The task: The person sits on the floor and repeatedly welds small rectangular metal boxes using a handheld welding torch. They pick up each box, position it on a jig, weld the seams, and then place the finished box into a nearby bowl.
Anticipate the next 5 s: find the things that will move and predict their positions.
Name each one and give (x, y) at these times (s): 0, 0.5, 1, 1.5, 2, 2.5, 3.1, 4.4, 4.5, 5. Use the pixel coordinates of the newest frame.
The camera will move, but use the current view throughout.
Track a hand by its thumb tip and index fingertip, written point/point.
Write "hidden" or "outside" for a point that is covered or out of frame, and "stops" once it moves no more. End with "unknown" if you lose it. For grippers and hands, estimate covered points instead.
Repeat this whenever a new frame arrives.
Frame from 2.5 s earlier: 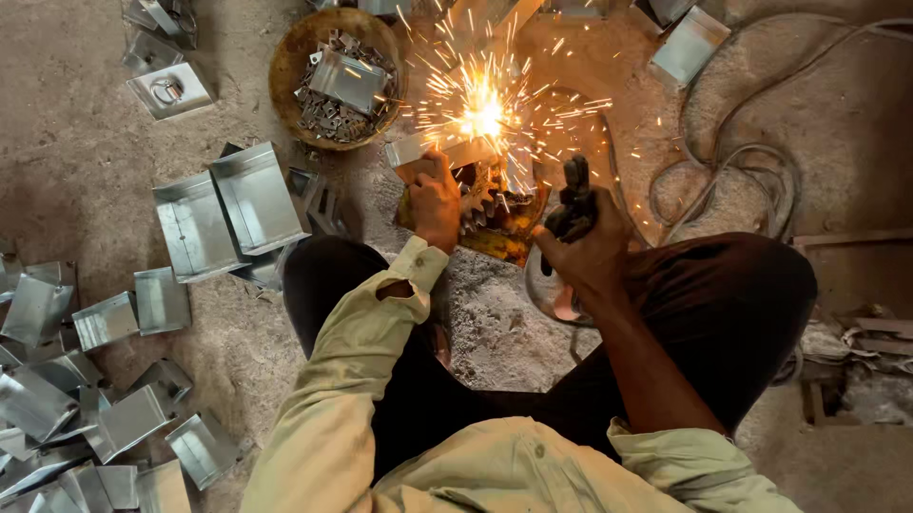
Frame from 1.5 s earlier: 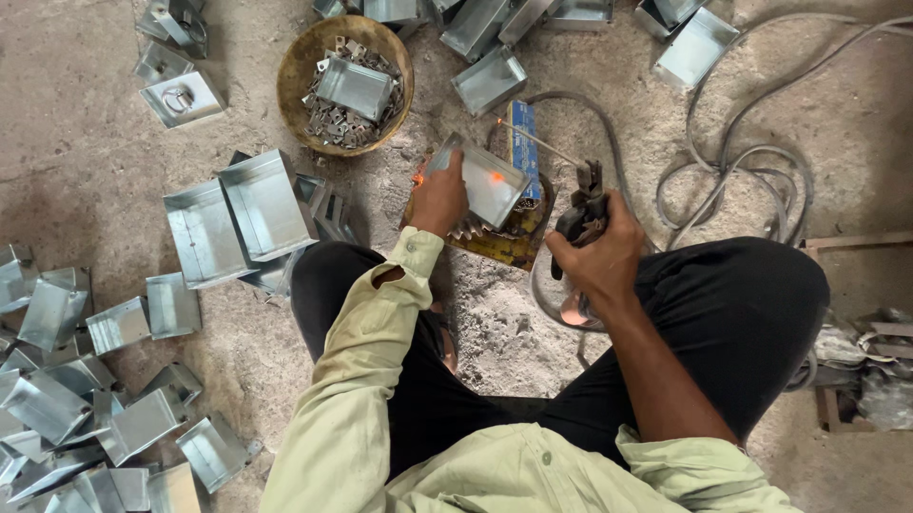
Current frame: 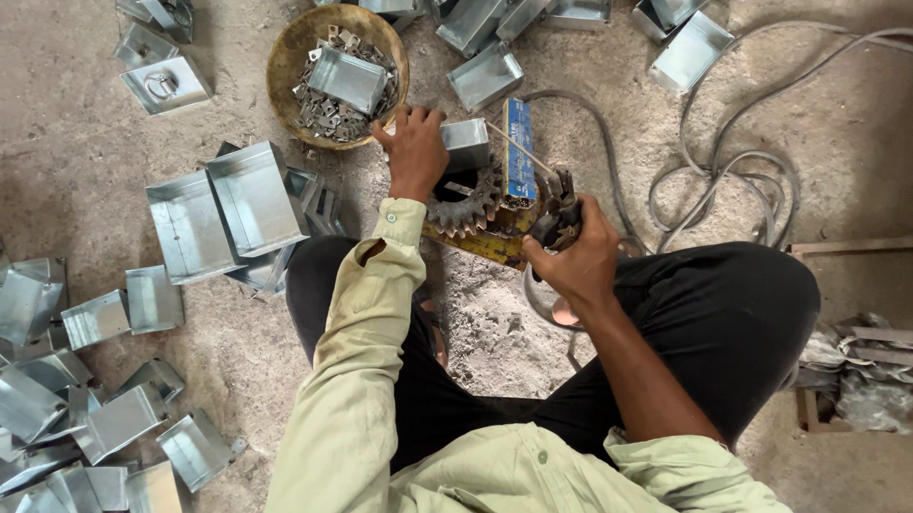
black welding electrode holder: (559, 215) (559, 210) (557, 213) (559, 208) (580, 208) (592, 207) (588, 211) (566, 226) stops
rectangular metal box: (448, 147) (449, 149) (449, 149) (449, 149) (451, 141) (460, 172) (457, 200) (440, 147) stops
left hand: (431, 135)/(440, 117) (412, 109)/(418, 89) (403, 113)/(409, 97) (404, 108)/(410, 93) (448, 146)/(432, 106) (461, 193)/(463, 185) (437, 165)/(444, 165) (439, 196)/(439, 197) (448, 192)/(448, 190) (445, 201)/(442, 198)
right hand: (530, 236)/(558, 211) (528, 231)/(561, 201) (530, 234)/(558, 208) (529, 231)/(556, 208) (543, 225)/(576, 203) (557, 220)/(588, 194) (548, 225)/(584, 199) (538, 250)/(566, 220) stops

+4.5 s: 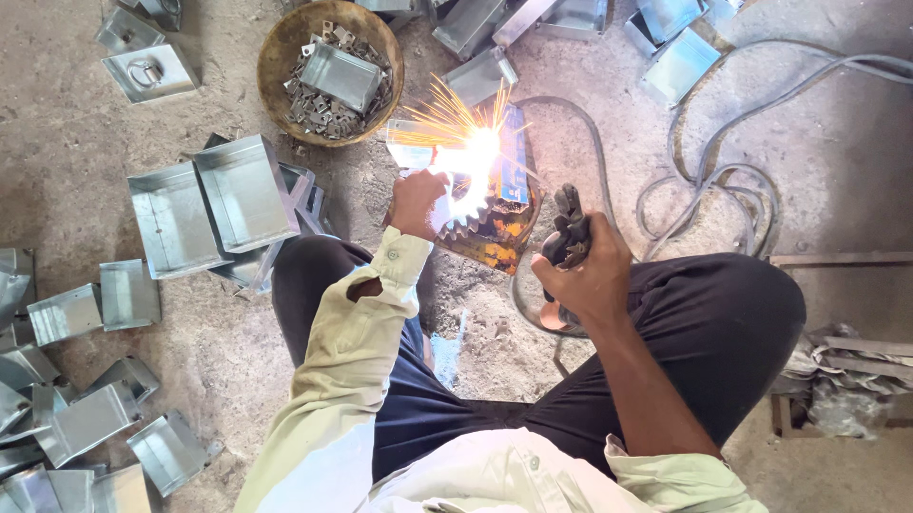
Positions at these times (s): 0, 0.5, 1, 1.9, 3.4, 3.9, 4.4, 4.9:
black welding electrode holder: (568, 231) (569, 234) (565, 235) (545, 242) (561, 236) (621, 216) (562, 236) (563, 232)
right hand: (539, 256)/(567, 232) (539, 255)/(569, 226) (540, 258)/(565, 230) (529, 257)/(558, 219) (534, 255)/(574, 215) (612, 207)/(635, 197) (536, 253)/(576, 214) (535, 252)/(570, 215)

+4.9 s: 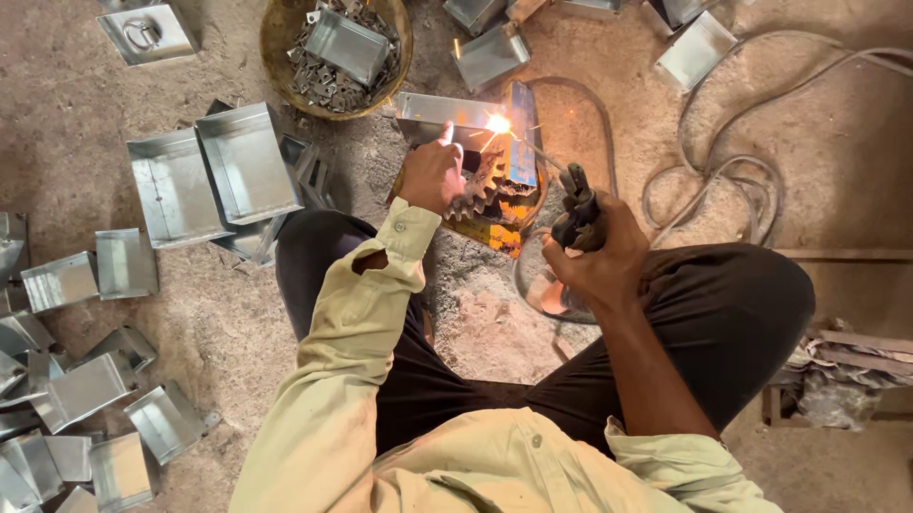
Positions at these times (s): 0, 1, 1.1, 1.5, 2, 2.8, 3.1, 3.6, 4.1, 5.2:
black welding electrode holder: (578, 214) (612, 208) (615, 208) (611, 208) (613, 206) (578, 205) (575, 209) (575, 201) (574, 201) (601, 197)
rectangular metal box: (449, 121) (454, 125) (457, 124) (461, 135) (452, 127) (459, 130) (461, 131) (461, 131) hidden (445, 131)
left hand: (456, 179)/(448, 163) (450, 130)/(441, 87) (448, 127)/(442, 87) (455, 127)/(468, 101) (446, 130)/(470, 111) (450, 133)/(453, 92) (436, 109)/(439, 73) (430, 92)/(425, 53) (429, 91)/(428, 58) (447, 129)/(450, 103)
right hand: (547, 233)/(587, 195) (575, 222)/(629, 188) (576, 223)/(633, 187) (574, 221)/(630, 190) (575, 218)/(630, 191) (545, 223)/(592, 188) (543, 226)/(589, 190) (543, 222)/(590, 190) (543, 216)/(582, 192) (559, 210)/(617, 182)

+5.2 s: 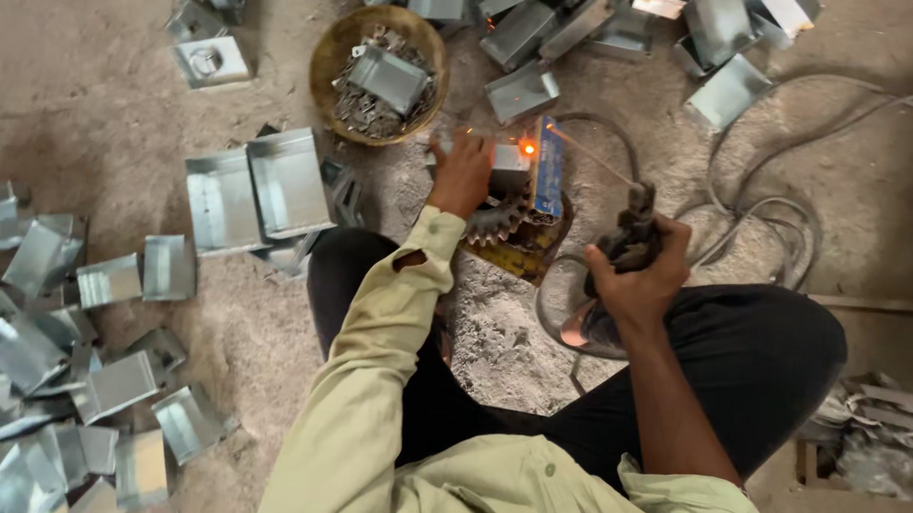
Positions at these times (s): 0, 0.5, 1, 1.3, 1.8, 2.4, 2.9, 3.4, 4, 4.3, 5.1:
black welding electrode holder: (632, 235) (634, 233) (631, 241) (626, 242) (619, 239) (607, 236) (608, 235) (614, 234) (616, 234) (641, 248) (641, 229)
rectangular metal box: (482, 165) (481, 179) outside (44, 283) hidden hidden hidden hidden hidden hidden hidden
rectangular metal box: (290, 182) (290, 182) (290, 182) (304, 178) (436, 112) (498, 169) (492, 171) (492, 171) (492, 171) (504, 169) (509, 170)
left hand: (484, 163)/(489, 140) (474, 188)/(484, 187) (175, 163)/(98, 162) (348, 175)/(326, 167) (403, 148)/(410, 118) (484, 189)/(492, 142) (454, 117)/(443, 84) (440, 111)/(432, 85) (452, 128)/(446, 103) (475, 172)/(477, 152) (471, 174)/(473, 123)
right hand: (590, 245)/(648, 221) (597, 254)/(655, 234) (597, 256)/(650, 237) (589, 252)/(645, 233) (583, 248)/(638, 227) (573, 250)/(621, 226) (575, 249)/(616, 232) (580, 249)/(627, 224) (585, 246)/(630, 227) (653, 224)/(659, 228) (610, 235)/(653, 215)

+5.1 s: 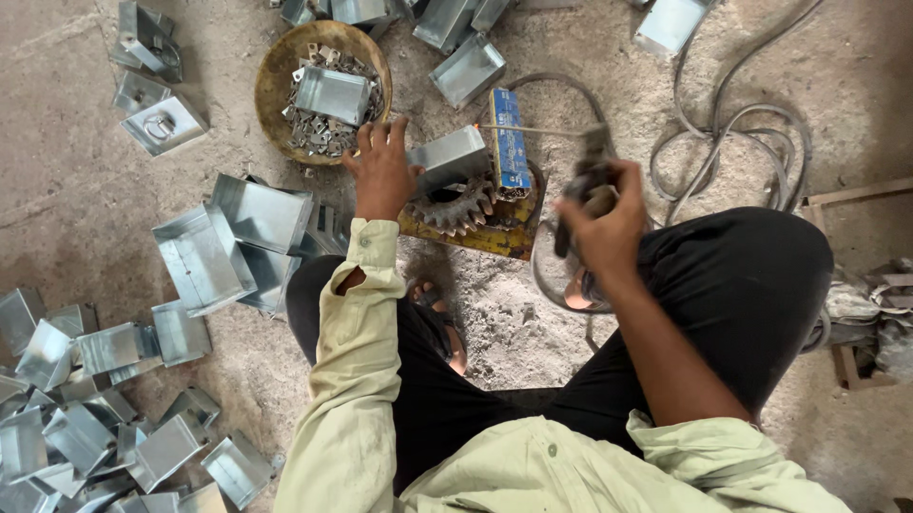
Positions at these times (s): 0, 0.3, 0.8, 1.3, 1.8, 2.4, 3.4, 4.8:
black welding electrode holder: (589, 185) (568, 195) (570, 188) (566, 186) (580, 199) (580, 183) (545, 197) (541, 198)
rectangular metal box: (444, 160) (445, 161) (445, 161) (445, 161) (445, 161) (445, 161) (408, 142) (413, 144)
left hand: (419, 170)/(403, 119) (422, 169)/(395, 113) (399, 141)/(376, 98) (401, 140)/(376, 96) (389, 125)/(372, 80) (420, 133)/(399, 102) (409, 143)/(409, 141) (418, 143)/(424, 148)
right hand: (560, 200)/(598, 168) (540, 210)/(574, 173) (542, 213)/(578, 166) (542, 213)/(576, 167) (551, 205)/(578, 166) (549, 206)/(594, 162) (520, 221)/(558, 178) (519, 222)/(550, 178)

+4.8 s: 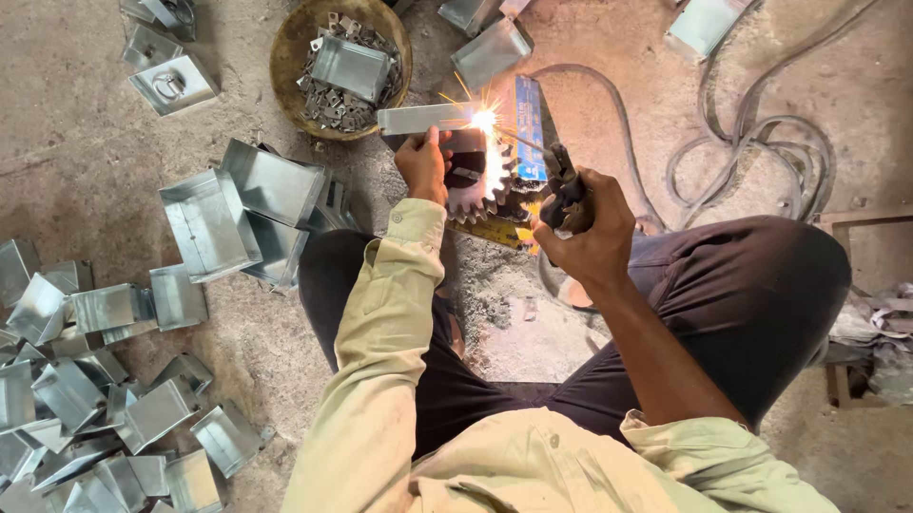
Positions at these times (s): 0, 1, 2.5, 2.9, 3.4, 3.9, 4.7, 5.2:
black welding electrode holder: (565, 192) (590, 195) (581, 189) (578, 189) (577, 186) (575, 186) (608, 186) (593, 187)
rectangular metal box: (431, 128) (450, 137) (450, 155) (450, 155) (450, 155) (450, 155) (450, 155) (429, 123)
left hand: (434, 127)/(440, 133) (467, 165)/(460, 147) (354, 108)/(346, 88) (376, 108)/(371, 95) (380, 110)/(378, 95) (381, 106)/(378, 95) (464, 133)/(435, 108) (430, 119)/(424, 112)
right hand: (539, 216)/(576, 173) (559, 213)/(605, 170) (552, 213)/(593, 176) (550, 214)/(592, 173) (547, 211)/(588, 170) (547, 213)/(582, 172) (570, 205)/(624, 163) (560, 209)/(606, 171)

